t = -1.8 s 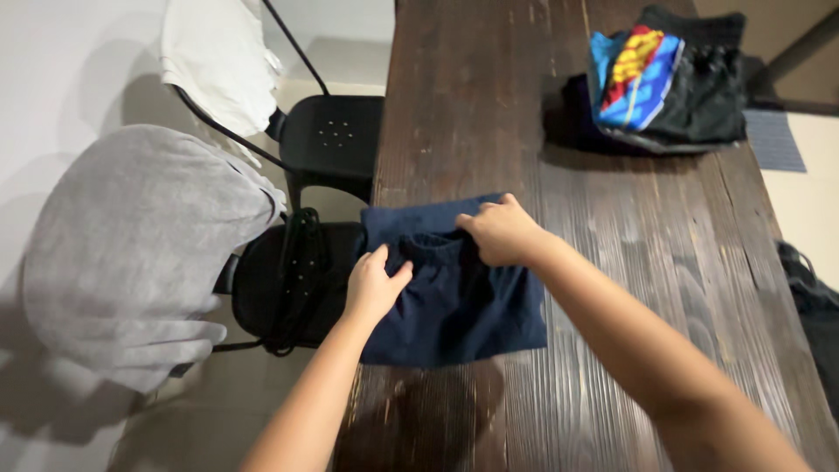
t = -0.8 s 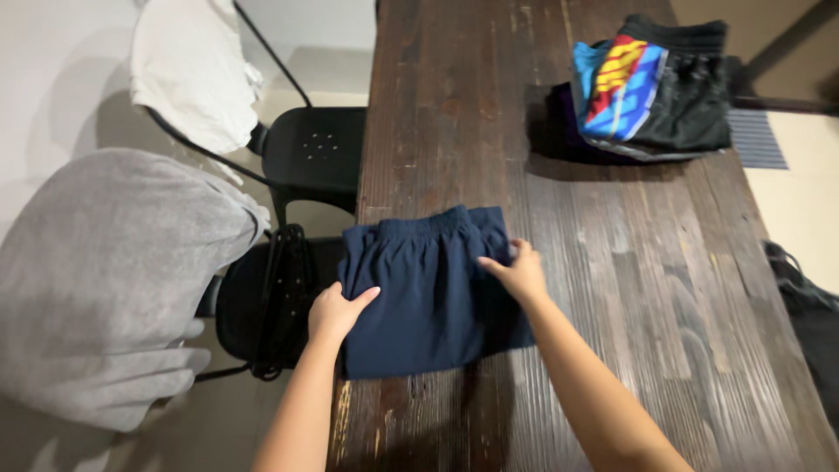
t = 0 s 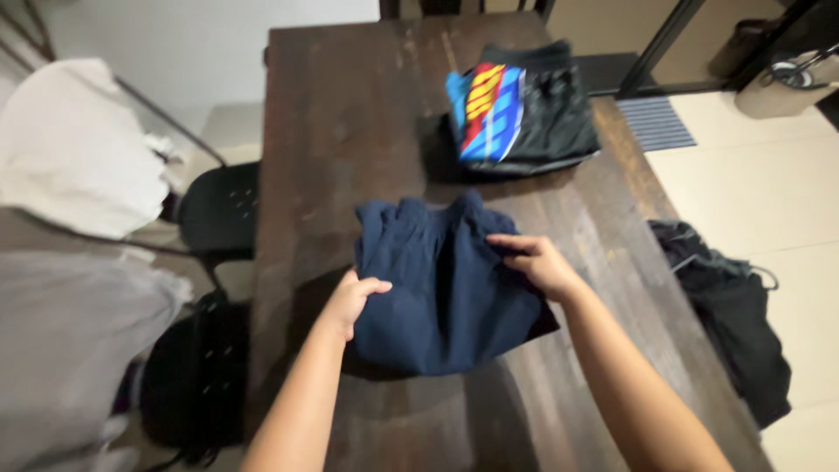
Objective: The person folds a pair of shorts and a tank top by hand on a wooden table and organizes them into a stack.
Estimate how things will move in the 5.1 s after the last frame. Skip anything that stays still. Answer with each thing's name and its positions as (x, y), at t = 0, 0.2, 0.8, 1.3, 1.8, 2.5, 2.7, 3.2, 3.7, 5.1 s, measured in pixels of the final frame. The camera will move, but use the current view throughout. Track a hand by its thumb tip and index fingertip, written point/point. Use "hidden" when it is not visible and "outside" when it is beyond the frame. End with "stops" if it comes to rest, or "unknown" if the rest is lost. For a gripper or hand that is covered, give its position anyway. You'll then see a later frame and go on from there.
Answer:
navy blue shorts: (446, 286) (491, 178) (510, 98) (521, 87) stops
black tank top: (737, 341) (737, 341) (737, 341) (737, 341) (737, 341) (737, 341) (737, 341) (744, 322) (797, 342) (668, 412)
gray plastic hanger: hidden hidden hidden (682, 248) (682, 248) (682, 248) (679, 251) (669, 256) (822, 258) (547, 308)
left hand: (384, 283)/(384, 260) (426, 187)/(419, 168) (458, 111)/(434, 89) (524, 174)/(523, 166) (599, 254)/(595, 250) (616, 235)/(612, 234) (624, 228)/(619, 225) (623, 232)/(618, 234) (627, 243)/(625, 241) (433, 314)/(385, 301)
right hand: (506, 264)/(489, 242) (560, 168)/(544, 144) (566, 101)/(558, 78) (571, 159)/(580, 146) (666, 241)/(677, 232) (662, 268)/(669, 262) (641, 273)/(656, 265) (611, 290)/(638, 264) (776, 290)/(789, 278) (753, 374)/(775, 338)

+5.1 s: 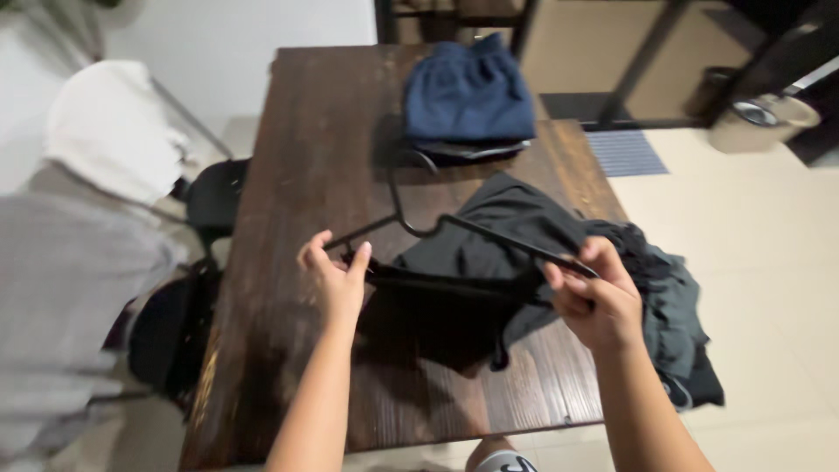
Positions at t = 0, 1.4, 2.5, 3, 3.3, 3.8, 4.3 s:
black tank top: (472, 269) (490, 268) (508, 264) (503, 260) (500, 273) (509, 260) (509, 260)
gray plastic hanger: (439, 236) (481, 238) (426, 251) (423, 200) (451, 190) (251, 226) (134, 275)
left hand: (365, 249)/(329, 236) (381, 269)/(386, 271) (466, 280)/(463, 275) (477, 288)/(481, 284) (404, 304)/(395, 296) (300, 287)/(258, 284) (138, 322)/(124, 323)
right hand: (576, 284)/(586, 254) (575, 248)/(578, 238) (495, 267)/(495, 250) (487, 279)/(475, 273) (512, 249)/(500, 246) (338, 268)/(331, 265) (199, 286)/(203, 287)

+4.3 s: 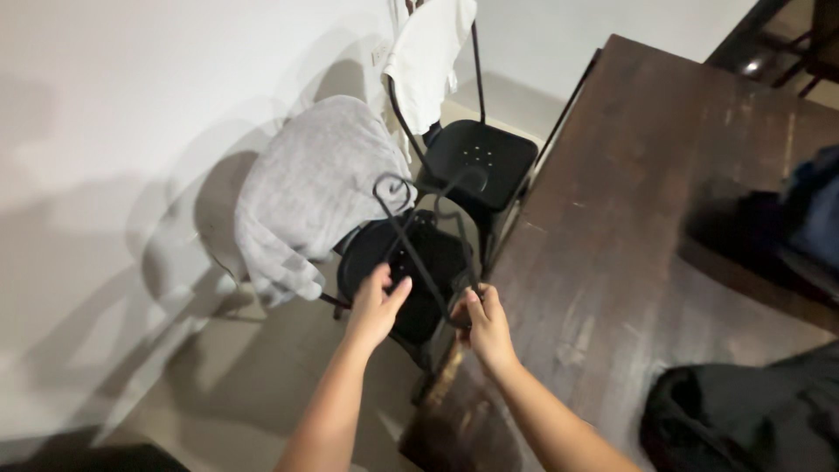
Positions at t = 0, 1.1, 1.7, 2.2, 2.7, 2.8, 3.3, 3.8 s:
gray plastic hanger: (430, 246) (409, 237) (429, 213) (442, 196) (449, 188) (448, 187) (417, 240) (390, 253)
left hand: (405, 284)/(388, 272) (388, 260)/(386, 262) (394, 254)/(392, 247) (380, 309)/(377, 303) (379, 300)/(378, 299) (384, 297)/(380, 295) (384, 280)/(372, 284) (364, 263)/(353, 263)
right hand: (473, 291)/(470, 290) (470, 320)/(470, 315) (430, 217)/(433, 212) (451, 227)/(455, 217) (456, 217)/(458, 207) (456, 215)/(458, 206) (415, 242)/(418, 233) (397, 221)/(403, 222)

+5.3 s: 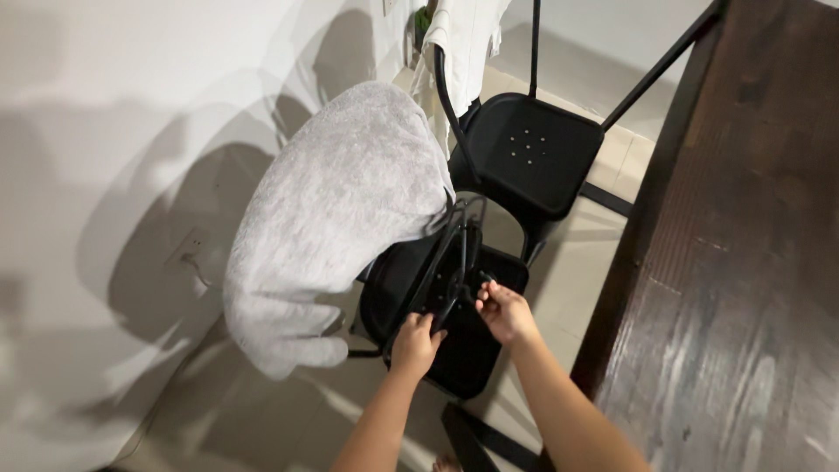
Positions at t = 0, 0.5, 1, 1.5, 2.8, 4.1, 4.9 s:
left hand: (442, 331)/(430, 315) (420, 329)/(420, 326) (440, 313)/(435, 297) (705, 354)/(701, 346) outside outside unknown
right hand: (493, 283)/(484, 288) (488, 299)/(487, 302) (490, 275)/(484, 269) (752, 366)/(731, 354) outside outside unknown

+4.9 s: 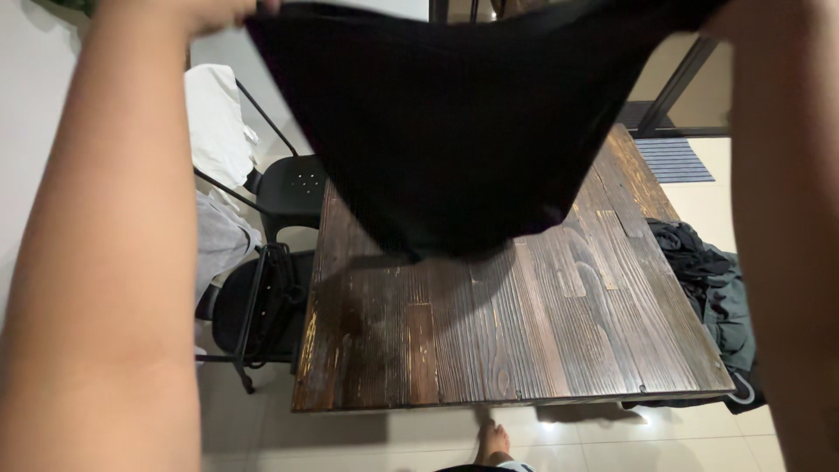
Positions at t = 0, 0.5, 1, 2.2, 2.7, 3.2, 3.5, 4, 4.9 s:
black tank top: (452, 125) (478, 113) (453, 72) (549, 150) (744, 61) (801, 117) (599, 196) (461, 268) (448, 281)
left hand: (252, 13)/(272, 14) (227, 25)/(264, 28) unknown
right hand: outside outside outside (710, 80)/(717, 71) unknown

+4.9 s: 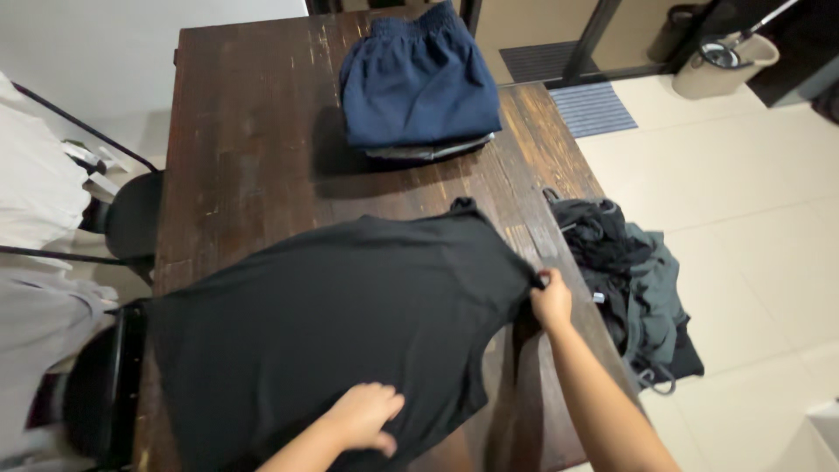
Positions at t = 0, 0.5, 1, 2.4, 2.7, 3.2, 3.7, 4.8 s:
black tank top: (341, 334) (354, 350) (353, 346) (408, 318) (413, 310) (411, 316) (398, 321) (395, 314)
left hand: (387, 452)/(386, 420) (421, 324)/(409, 318) (446, 292)/(433, 255) (252, 293)/(242, 286) (301, 287)/(287, 264) (256, 262)/(248, 245) (313, 342)/(310, 324) outside
right hand: (533, 289)/(546, 274) (519, 265)/(515, 242) (498, 231)/(493, 229) (447, 209)/(443, 203) (448, 206)/(452, 199) (440, 205)/(444, 190) (418, 345)/(416, 319) (496, 419)/(481, 403)

